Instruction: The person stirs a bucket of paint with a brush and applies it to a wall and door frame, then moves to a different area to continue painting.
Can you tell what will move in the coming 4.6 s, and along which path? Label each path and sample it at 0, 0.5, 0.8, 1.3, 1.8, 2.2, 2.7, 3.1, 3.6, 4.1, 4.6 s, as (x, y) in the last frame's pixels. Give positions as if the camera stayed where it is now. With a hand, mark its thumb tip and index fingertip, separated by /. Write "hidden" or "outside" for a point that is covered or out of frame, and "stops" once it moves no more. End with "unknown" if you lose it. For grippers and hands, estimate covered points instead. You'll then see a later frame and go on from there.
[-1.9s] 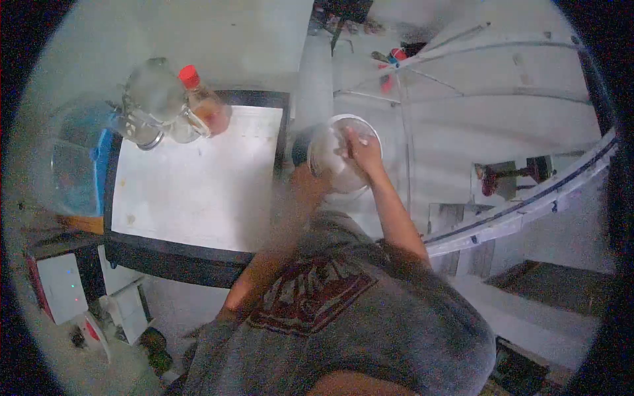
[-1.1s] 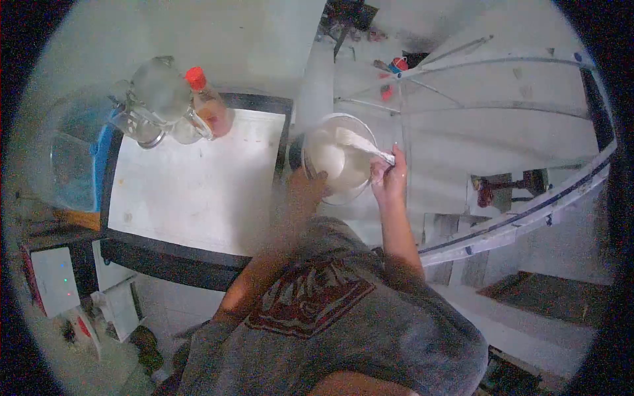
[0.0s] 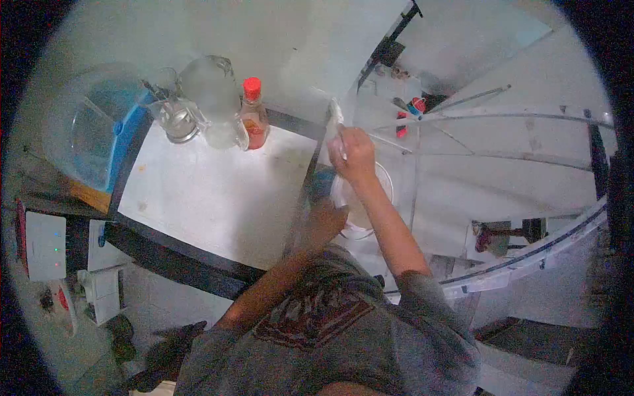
white paintbrush: (339, 127) (349, 129) (334, 112) (336, 110) (351, 119) (353, 125) (348, 120) (352, 120) (342, 112) (329, 114) (326, 110)
left hand: (347, 211)/(331, 207) (345, 213)/(330, 210) (352, 217)/(343, 210) (349, 210)/(335, 213) (349, 218)/(342, 209) (350, 217)/(340, 211) (348, 218)/(342, 213) (346, 214)/(338, 213) (349, 225)/(346, 214) (348, 215)/(333, 210) (352, 216)/(334, 212)
right hand: (336, 142)/(341, 126) (346, 144)/(352, 130) (325, 133)/(329, 118) (329, 130)/(333, 118) (345, 135)/(349, 125) (352, 137)/(355, 127) (345, 138)/(348, 131) (347, 136)/(351, 129) (338, 127)/(342, 118) (324, 127)/(330, 124) (321, 125)/(327, 120)

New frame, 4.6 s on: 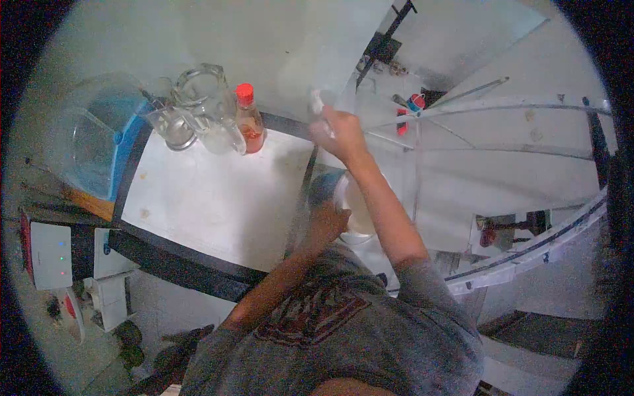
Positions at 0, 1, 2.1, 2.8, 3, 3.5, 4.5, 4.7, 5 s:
white paintbrush: (321, 112) (315, 113) (349, 83) (332, 107) (333, 115) (327, 120) (361, 81) (354, 98) (361, 85)
right hand: (317, 127)/(323, 121) (316, 130)/(318, 119) (343, 99)/(355, 91) (324, 116)/(332, 114) (325, 121)/(332, 117) (321, 125)/(326, 118) (354, 87)/(363, 90) (349, 96)/(356, 102) (355, 90)/(363, 102)

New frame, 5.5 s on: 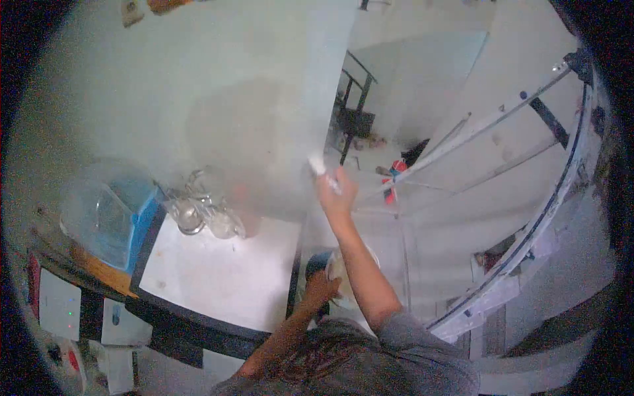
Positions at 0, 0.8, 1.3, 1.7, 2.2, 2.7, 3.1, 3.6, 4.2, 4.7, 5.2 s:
white and blue paint bucket: (339, 271) (343, 272) (344, 274) (344, 276) (350, 278) (343, 270) (348, 252) (355, 220) (344, 161) (335, 152) (336, 115)
white paintbrush: (324, 173) (334, 133) (330, 146) (371, 243) (370, 298) (358, 273) (362, 234) (368, 205) (356, 144) (334, 133) (355, 95)
left hand: (341, 278)/(328, 281) (338, 280)/(328, 278) (340, 281)/(326, 278) (342, 284)/(328, 285) (340, 286)/(327, 287) (331, 275)/(319, 276) (337, 269)/(335, 268) (347, 231)/(346, 232) (337, 171)/(337, 173) (328, 160)/(325, 162) (332, 117)/(329, 122)
right hand: (325, 173)/(333, 183) (329, 128)/(337, 142) (322, 151)/(331, 161) (367, 235)/(372, 245) (398, 289)/(375, 293) (370, 257)/(361, 270) (363, 229)/(363, 234) (368, 203)/(368, 209) (356, 141)/(353, 144) (335, 130)/(336, 134) (357, 92)/(355, 97)

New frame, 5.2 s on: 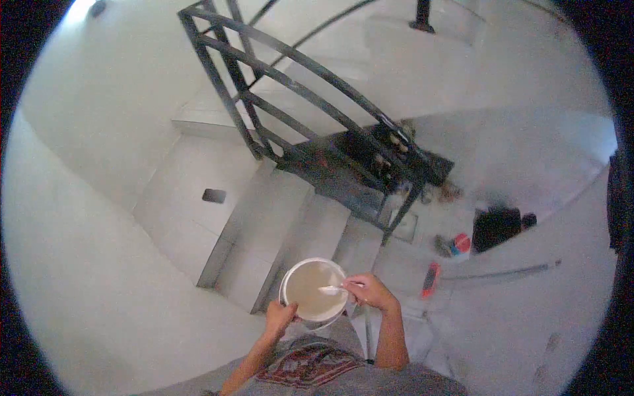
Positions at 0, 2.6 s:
white and blue paint bucket: (315, 291) (171, 310)
left hand: (295, 306)/(294, 306) (188, 342)/(205, 351)
right hand: (343, 288)/(342, 290) (96, 258)/(118, 282)

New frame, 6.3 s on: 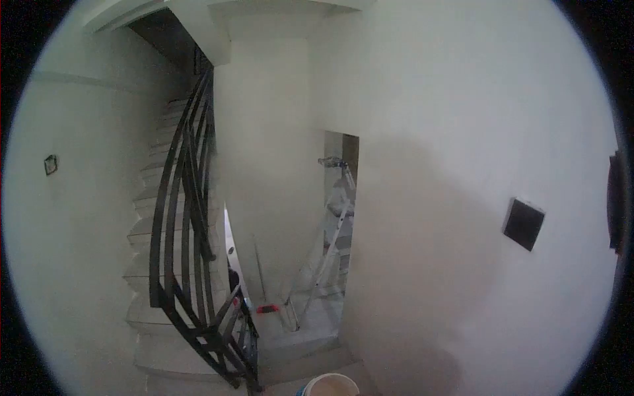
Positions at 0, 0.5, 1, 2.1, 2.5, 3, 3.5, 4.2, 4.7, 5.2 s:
white and blue paint bucket: hidden outside outside (279, 380) (270, 379) (296, 381) (319, 368) (335, 324) (332, 315) (322, 288)
white paintbrush: hidden outside hidden (290, 394) (282, 392) hidden hidden hidden hidden hidden

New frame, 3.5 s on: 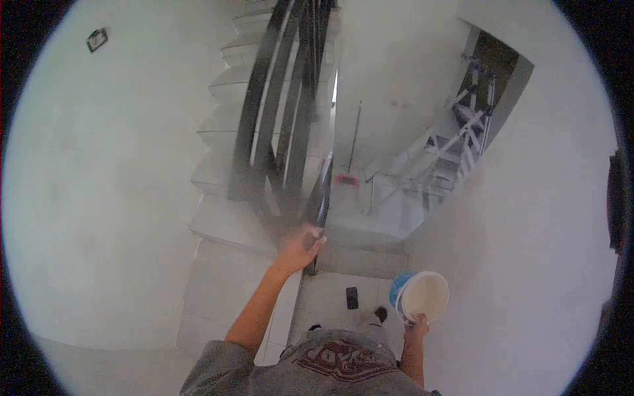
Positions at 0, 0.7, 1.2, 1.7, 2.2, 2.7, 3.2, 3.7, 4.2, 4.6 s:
white and blue paint bucket: (421, 297) (447, 249) (445, 235) (445, 200) (421, 190) (411, 173) (406, 168) (386, 161) (369, 159) (373, 157)
left hand: (323, 240)/(314, 237) (324, 209)/(312, 200) (335, 203)/(320, 200) (332, 201)/(316, 208) (314, 191)/(304, 212) (286, 220)/(276, 220) (289, 214)/(288, 218) (279, 239)/(301, 256) (285, 235)/(306, 253) (329, 188)/(332, 193)
right hand: (421, 314)/(420, 312) (454, 257)/(451, 263) (453, 242)/(449, 247) (452, 206)/(450, 210) (427, 196)/(426, 198) (417, 175)/(416, 178) (412, 170)/(411, 174) (388, 167)/(390, 168) (375, 159)/(374, 163) (379, 157)/(378, 160)

